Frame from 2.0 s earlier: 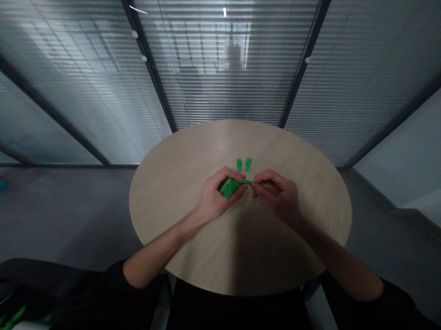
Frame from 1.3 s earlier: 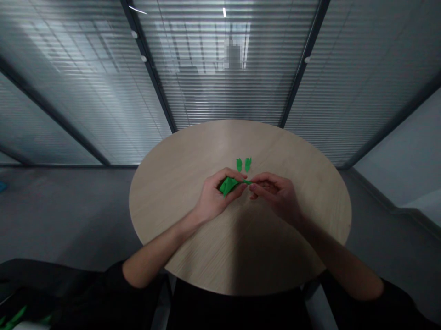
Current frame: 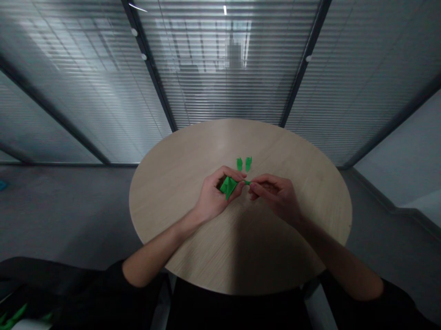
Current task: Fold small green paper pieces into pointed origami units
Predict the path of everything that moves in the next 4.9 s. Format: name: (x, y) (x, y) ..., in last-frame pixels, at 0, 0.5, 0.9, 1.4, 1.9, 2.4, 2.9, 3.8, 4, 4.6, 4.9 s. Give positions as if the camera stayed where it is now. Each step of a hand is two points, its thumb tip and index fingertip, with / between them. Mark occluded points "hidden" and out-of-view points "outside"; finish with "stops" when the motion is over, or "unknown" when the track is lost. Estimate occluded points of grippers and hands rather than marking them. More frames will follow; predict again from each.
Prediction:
green origami paper figure: (231, 186) (232, 184) (234, 182) (232, 185) (233, 185) (233, 185) (234, 187) (239, 184) stops

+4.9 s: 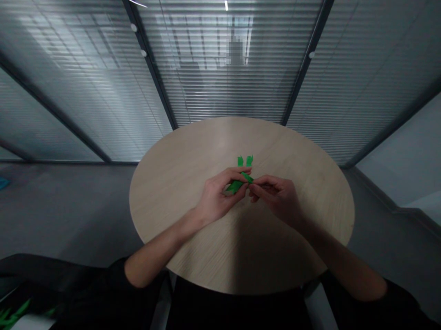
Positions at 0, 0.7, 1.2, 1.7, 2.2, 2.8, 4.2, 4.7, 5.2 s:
green origami paper figure: (240, 183) (242, 184) (245, 185) (249, 184) (247, 177) (254, 188) stops
right hand: (249, 187)/(250, 190) (249, 186)/(252, 190) (248, 187)/(251, 188) (250, 184)/(254, 188) (250, 186)/(249, 180) (259, 181)/(253, 171) (257, 187)/(254, 181) stops

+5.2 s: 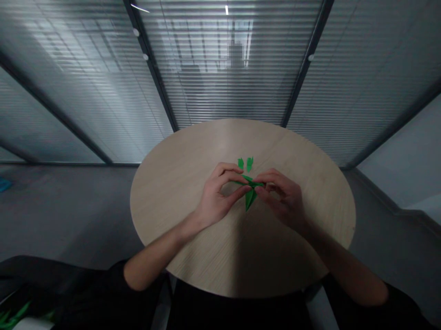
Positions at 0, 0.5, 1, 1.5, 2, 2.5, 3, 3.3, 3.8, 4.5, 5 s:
left hand: (249, 187)/(248, 184) (248, 187)/(247, 185) (248, 188)/(251, 187) (248, 188)/(250, 185) (249, 188)/(245, 184) (242, 183)/(242, 171) (243, 182)/(241, 181) (243, 183)/(240, 182) (246, 187)/(242, 179) (248, 189)/(248, 184) (246, 189)/(247, 186)
right hand: (256, 188)/(253, 185) (258, 187)/(255, 185) (259, 186)/(256, 183) (260, 186)/(256, 185) (257, 189)/(253, 186) (259, 185)/(254, 184) (253, 196)/(250, 183) (249, 196)/(248, 182) (254, 188)/(255, 183) stops

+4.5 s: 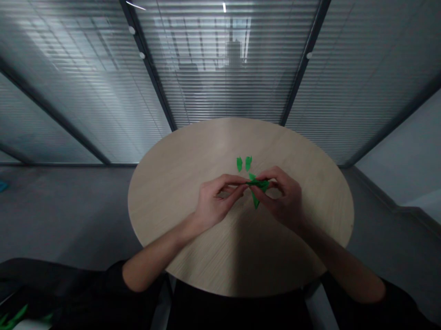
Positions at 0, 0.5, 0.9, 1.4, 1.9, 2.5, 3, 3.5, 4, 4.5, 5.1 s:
green origami paper figure: (257, 188) (254, 191) (251, 192) (248, 192) stops
right hand: (253, 187)/(256, 182) (252, 189)/(255, 188) (252, 189)/(254, 190) (253, 192)/(250, 190) (252, 189)/(250, 190) (250, 190)/(249, 191) (252, 189)/(250, 191) (253, 186)/(251, 187) (255, 186)/(253, 186) (256, 185)/(252, 185) (253, 190)/(249, 189)

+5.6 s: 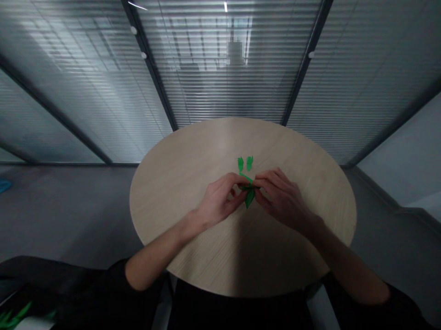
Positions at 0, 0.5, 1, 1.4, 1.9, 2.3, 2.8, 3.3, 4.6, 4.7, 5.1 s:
green origami paper figure: (249, 191) (250, 191) (250, 191) (250, 191) (250, 185) (247, 184) (247, 181) (249, 181) (246, 180) (246, 181) (250, 180)
left hand: (246, 193)/(248, 186) (247, 192)/(249, 188) (248, 188)/(248, 184) (248, 186)/(245, 183) (244, 179)/(237, 179) (244, 179)/(238, 180) (245, 181)/(240, 169) (255, 200)/(247, 176) (247, 184)/(243, 176) (250, 191)/(247, 174) (244, 189)/(249, 174)
right hand: (253, 190)/(250, 189) (257, 188)/(249, 189) (255, 186)/(248, 183) (254, 185)/(250, 185) (258, 174)/(250, 170) (253, 184)/(249, 176) (250, 186)/(253, 184) (253, 184)/(255, 184) (253, 184)/(255, 183) (254, 181)/(256, 181) (257, 178)/(258, 172)

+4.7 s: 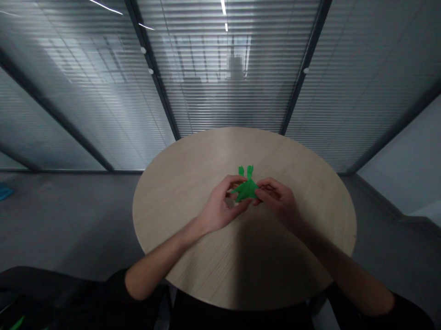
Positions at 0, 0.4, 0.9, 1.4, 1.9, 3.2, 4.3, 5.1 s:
green origami paper figure: (247, 190) (250, 189) (252, 191) (253, 190) (255, 189) (264, 193) (266, 195) (269, 196)
left hand: (251, 200)/(247, 183) (244, 197)/(249, 183) (243, 201)/(252, 195) (244, 195)/(248, 193) (246, 195)/(247, 193) (250, 198)/(246, 196) stops
right hand: (255, 190)/(256, 190) (257, 187)/(259, 181) (258, 189)/(258, 183) (253, 199)/(250, 191) (258, 194)/(255, 192) (256, 193)/(256, 195) stops

